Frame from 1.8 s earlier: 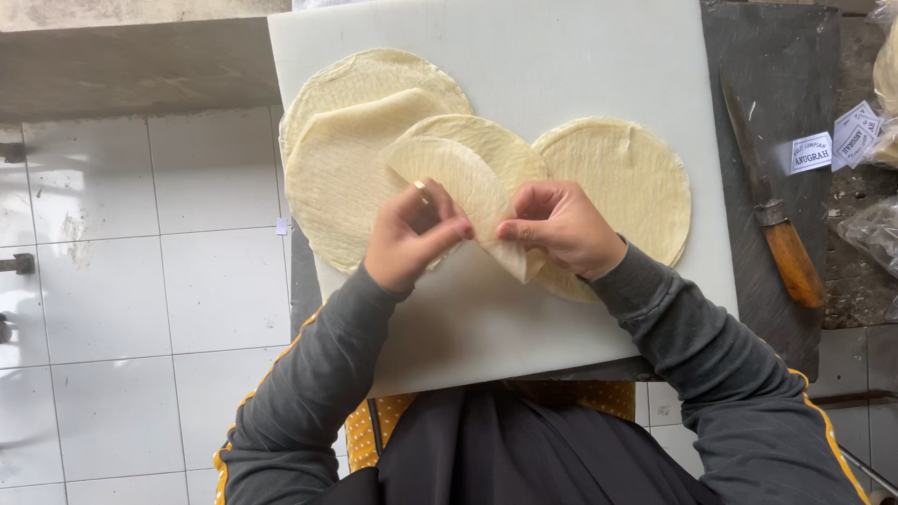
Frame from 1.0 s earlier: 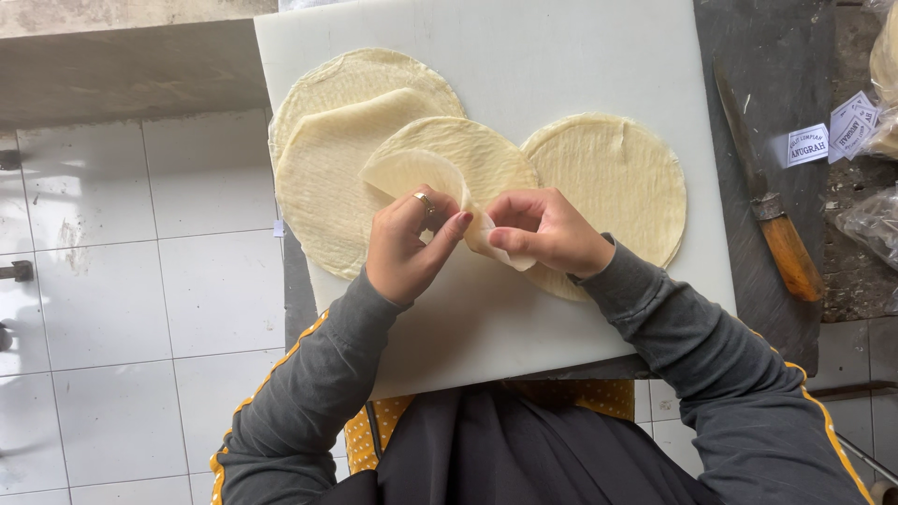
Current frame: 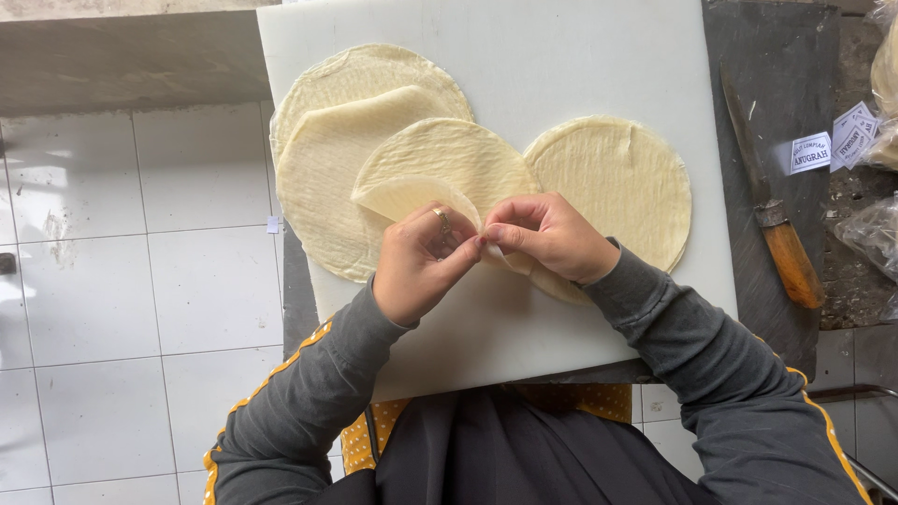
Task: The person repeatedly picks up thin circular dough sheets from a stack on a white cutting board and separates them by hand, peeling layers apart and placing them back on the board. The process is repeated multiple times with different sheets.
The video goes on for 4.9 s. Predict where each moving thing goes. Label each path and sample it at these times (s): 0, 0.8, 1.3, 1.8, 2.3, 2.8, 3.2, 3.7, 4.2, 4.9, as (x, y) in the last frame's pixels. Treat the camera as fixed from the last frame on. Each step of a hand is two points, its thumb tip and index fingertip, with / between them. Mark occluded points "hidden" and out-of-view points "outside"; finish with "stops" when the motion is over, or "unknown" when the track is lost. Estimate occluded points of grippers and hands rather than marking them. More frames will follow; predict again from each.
thin round dough sheet: (446, 196) (447, 198) (448, 203) (604, 326) (502, 268) (489, 240) (491, 234) stops
thin round dough sheet: (441, 194) (442, 195) (443, 200) (600, 326) (496, 265) (483, 237) (485, 231) stops
left hand: (479, 243)/(469, 240) (472, 242)/(473, 238) (439, 216)/(433, 222) (546, 307)/(540, 240) (473, 265)/(481, 265) (509, 277)/(514, 268) (519, 276)/(520, 265) (518, 265)/(515, 248) (518, 259)/(519, 252) (525, 266)/(525, 264)
right hand: (495, 233)/(490, 242) (493, 233)/(486, 237) (486, 243)/(485, 227) (589, 315)/(574, 288) (563, 250)/(576, 237) (530, 258)/(528, 244) (535, 251)/(530, 235) (537, 232)/(529, 217) (534, 225)/(527, 201) (536, 231)/(532, 219)

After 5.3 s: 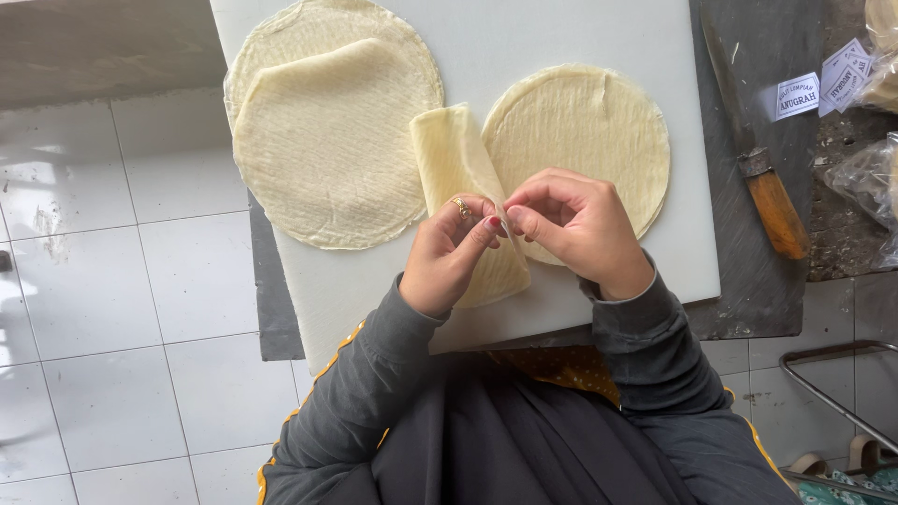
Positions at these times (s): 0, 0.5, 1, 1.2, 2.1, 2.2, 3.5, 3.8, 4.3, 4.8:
thin round dough sheet: (470, 203) (472, 204) (470, 203) (471, 204) (473, 198) (479, 198) (494, 211) (492, 216) (491, 216) (496, 229)
thin round dough sheet: (464, 201) (466, 201) (464, 200) (464, 201) (459, 197) (458, 198) (471, 211) (478, 211) (471, 215) (479, 227)
left hand: (495, 221)/(499, 220) (500, 224)/(500, 223) (484, 215)/(479, 218) (492, 214)/(484, 220) (493, 222)/(477, 181) (491, 224)/(472, 170) (466, 198)/(461, 190) (476, 213)/(488, 200) (458, 197)/(451, 187) (499, 226)/(482, 187)
right hand: (513, 213)/(508, 209) (515, 216)/(510, 211) (501, 216)/(497, 209) (508, 210)/(497, 204) (504, 219)/(497, 188) (516, 212)/(506, 175) (528, 182)/(523, 180) (526, 198)/(510, 182) (524, 186)/(521, 185) (496, 204)/(499, 198)

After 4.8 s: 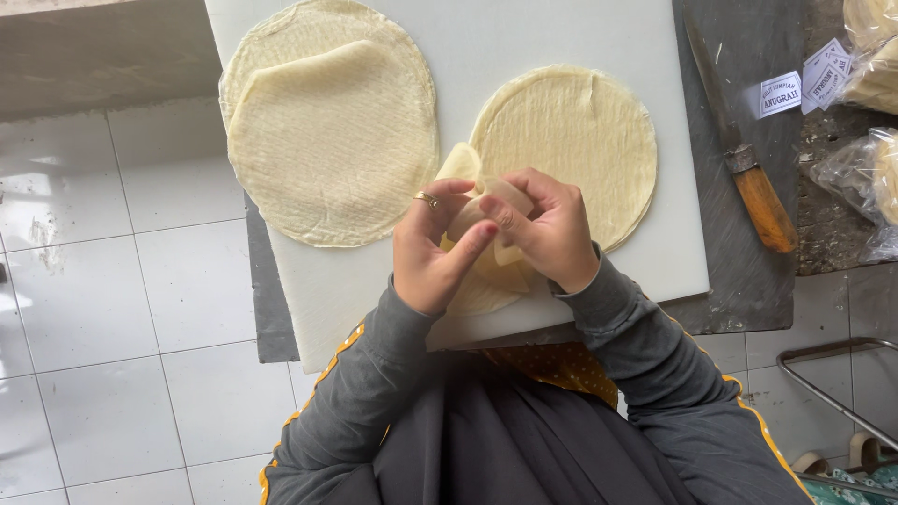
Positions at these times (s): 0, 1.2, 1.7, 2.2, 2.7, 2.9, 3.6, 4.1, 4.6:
thin round dough sheet: (485, 229) (502, 201) (483, 225) (519, 75) (522, 130) (508, 128) (510, 141) (498, 155) (490, 159)
thin round dough sheet: (469, 227) (457, 201) (464, 222) (499, 75) (472, 135) (459, 128) (459, 139) (465, 155) (457, 158)
left hand: (488, 225)/(470, 187) (433, 207)/(408, 184) (475, 216)/(467, 208) (482, 140)/(465, 109) (455, 128)/(454, 121) (431, 112)/(430, 105) (434, 113)/(429, 120) (484, 148)/(467, 144) (467, 133)/(455, 110)
right hand: (485, 204)/(488, 198) (532, 186)/(536, 191) (480, 217)/(489, 206) (513, 124)/(509, 113) (527, 111)/(526, 107) (540, 96)/(535, 105) (527, 97)/(529, 99) (495, 127)/(504, 124) (495, 130)/(497, 128)

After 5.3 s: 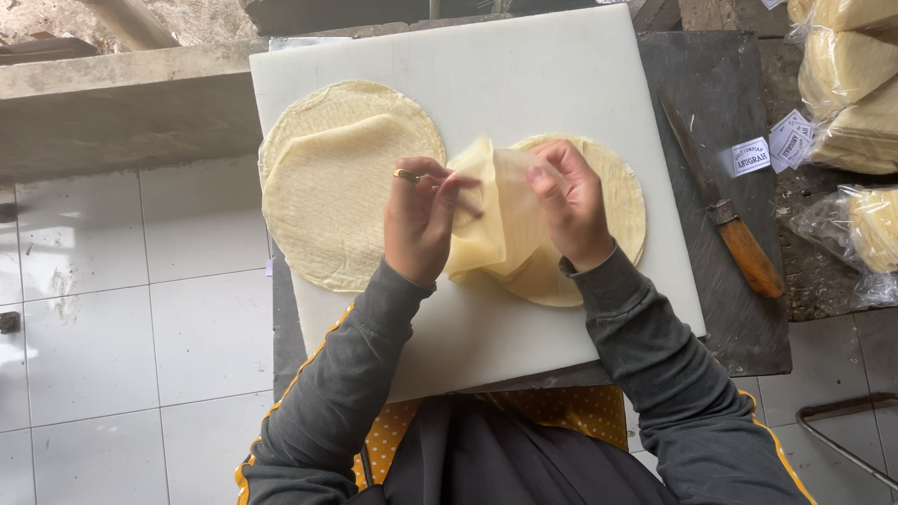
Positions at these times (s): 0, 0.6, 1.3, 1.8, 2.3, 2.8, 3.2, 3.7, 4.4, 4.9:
thin round dough sheet: (514, 210) (506, 224) (504, 228) (506, 230) (502, 228) (506, 225) (506, 223) (507, 223) (510, 222) (511, 230)
thin round dough sheet: (473, 210) (473, 221) (474, 225) (476, 228) (476, 228) (476, 225) (476, 223) (474, 225) (474, 220) (473, 228)
left hand: (452, 183)/(450, 181) (480, 197)/(457, 178) (479, 198)/(473, 186) (494, 209)/(471, 183) (484, 200)/(478, 196) (475, 195)/(470, 191) (479, 199)/(487, 183) (483, 201)/(472, 183) (457, 192)/(464, 178) (486, 202)/(471, 199)
right hand: (528, 171)/(530, 169) (494, 195)/(499, 189) (497, 200)/(505, 181) (497, 193)/(498, 189) (491, 193)/(499, 181) (514, 180)/(519, 179) (513, 183)/(528, 179) (496, 196)/(502, 165) (512, 175)/(505, 166) (500, 193)/(500, 191)

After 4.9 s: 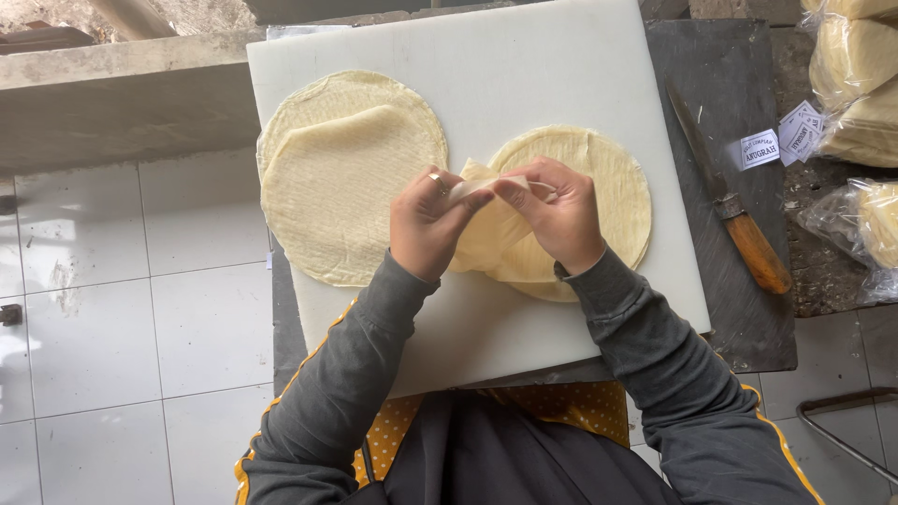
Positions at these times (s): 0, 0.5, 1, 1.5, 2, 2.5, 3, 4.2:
thin round dough sheet: (512, 224) (523, 195) (521, 210) (567, 198) (705, 304) outside (592, 281) (575, 213)
thin round dough sheet: (474, 222) (459, 194) (459, 211) (433, 193) (369, 206) (353, 225) stops
left hand: (487, 195)/(472, 193) (443, 169)/(436, 159) (465, 180)/(460, 170) (406, 163)/(413, 149) (362, 188)/(311, 183) (563, 444)/(570, 403) (522, 183)/(506, 169) (531, 296)/(530, 273)
right hand: (502, 186)/(502, 184) (543, 146)/(531, 151) (515, 179)/(513, 175) (603, 134)/(589, 140) (694, 239)/(679, 227) (630, 454)/(603, 401) (635, 189)/(634, 174) (613, 210)/(622, 168)

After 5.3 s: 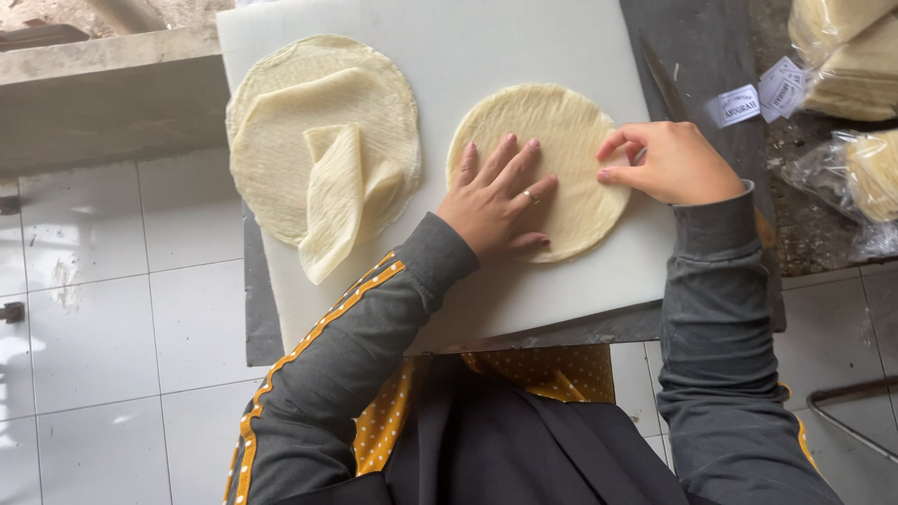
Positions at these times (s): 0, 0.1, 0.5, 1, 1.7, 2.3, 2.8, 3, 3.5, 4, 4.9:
thin round dough sheet: (342, 196) (342, 196) (343, 178) (442, 206) (509, 202) (556, 169) (553, 168) (554, 167) (541, 166) (555, 173) (555, 173)
round dough sheet with folded edge: (320, 156) (320, 156) (320, 156) (320, 156) (320, 156) (320, 156) (320, 156) (320, 156) (320, 156) (338, 154) (374, 161)
left hand: (548, 239)/(550, 174) (536, 217)/(525, 162) (362, 156)/(342, 149) (457, 206)/(434, 192) (415, 183)/(412, 173) (483, 197)/(490, 189) (471, 204)/(470, 200) (466, 207)/(465, 204) (472, 203)/(470, 194) (429, 146)/(416, 146) (418, 137)/(421, 140)
right hand: (602, 176)/(603, 156) (600, 177)/(603, 157) (607, 131)/(623, 113) (445, 232)/(458, 118) (570, 169)/(577, 163) (591, 235)/(586, 224) (593, 240)/(592, 230) (596, 250)/(598, 234) (549, 174)/(570, 107) (474, 126)/(488, 106) (433, 130)/(439, 124)

